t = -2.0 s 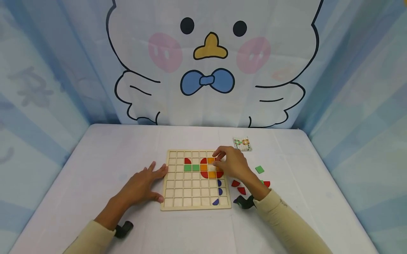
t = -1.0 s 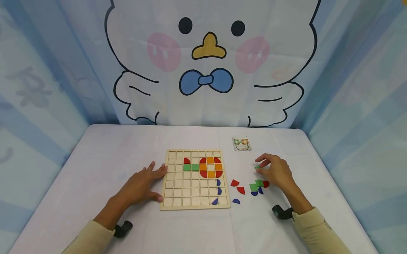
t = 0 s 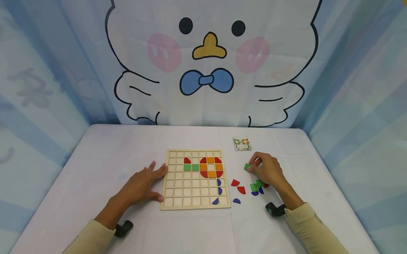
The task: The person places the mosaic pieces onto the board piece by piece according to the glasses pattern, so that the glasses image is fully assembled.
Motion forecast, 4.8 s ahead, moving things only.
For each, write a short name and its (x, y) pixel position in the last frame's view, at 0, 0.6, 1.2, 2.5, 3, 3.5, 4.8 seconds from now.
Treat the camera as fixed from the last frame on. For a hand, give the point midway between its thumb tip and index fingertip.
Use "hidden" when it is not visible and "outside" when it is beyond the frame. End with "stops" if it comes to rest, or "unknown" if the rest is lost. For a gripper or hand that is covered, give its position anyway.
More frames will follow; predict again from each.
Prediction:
green square tile: (247, 167) (222, 162) (204, 159) (179, 160) stops
right hand: (250, 165) (225, 161) (206, 157) (182, 159) (182, 159) (190, 160) (217, 170)

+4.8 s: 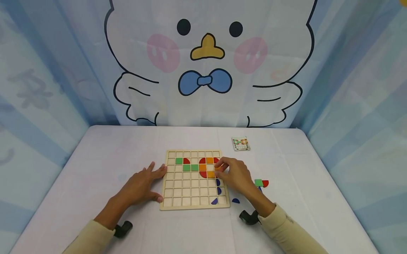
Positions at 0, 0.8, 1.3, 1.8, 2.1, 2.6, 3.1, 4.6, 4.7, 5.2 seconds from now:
red quarter-circle tile: (234, 183) (234, 183) (234, 183) (234, 183) (233, 181) (222, 176) (201, 168) (171, 167) (170, 166) (170, 161)
right hand: (216, 170) (223, 174) (228, 169) (232, 179) (233, 182) (222, 177) (200, 170) (174, 164) (173, 163) (174, 158)

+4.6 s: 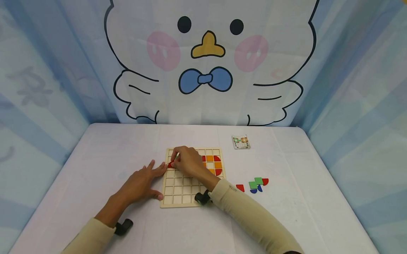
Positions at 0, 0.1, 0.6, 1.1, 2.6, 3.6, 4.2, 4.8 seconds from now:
right hand: (174, 163) (173, 161) (174, 156) (174, 155) (205, 169) (223, 175) (236, 178) (245, 183)

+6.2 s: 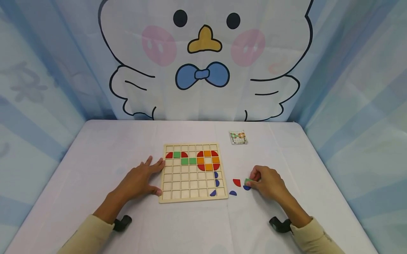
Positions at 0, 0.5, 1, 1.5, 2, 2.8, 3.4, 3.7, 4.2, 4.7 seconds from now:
green square tile: (247, 181) (230, 173) (210, 167) (193, 165) (181, 162) (169, 160) stops
right hand: (249, 181) (232, 171) (213, 165) (196, 163) (184, 160) (172, 158) (173, 160) (174, 161) (188, 164) (208, 166)

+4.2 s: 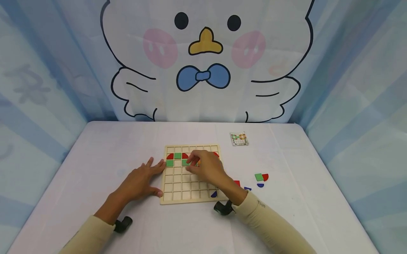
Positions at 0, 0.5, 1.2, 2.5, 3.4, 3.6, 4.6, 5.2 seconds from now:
red quarter-circle tile: (265, 177) (265, 177) hidden (265, 175) (265, 175) (260, 175) (224, 178) (209, 180)
right hand: (189, 166) (209, 168) (236, 169) (263, 176) (263, 177) (257, 176) (227, 176) (212, 178)

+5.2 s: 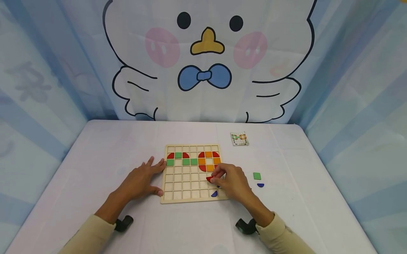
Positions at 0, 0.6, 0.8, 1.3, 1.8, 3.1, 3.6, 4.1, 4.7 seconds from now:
red quarter-circle tile: (210, 179) (189, 174) (183, 172) (173, 169) stops
right hand: (213, 178) (192, 173) (187, 171) (176, 167) (174, 167) (198, 171) (220, 173) (239, 173) (257, 172)

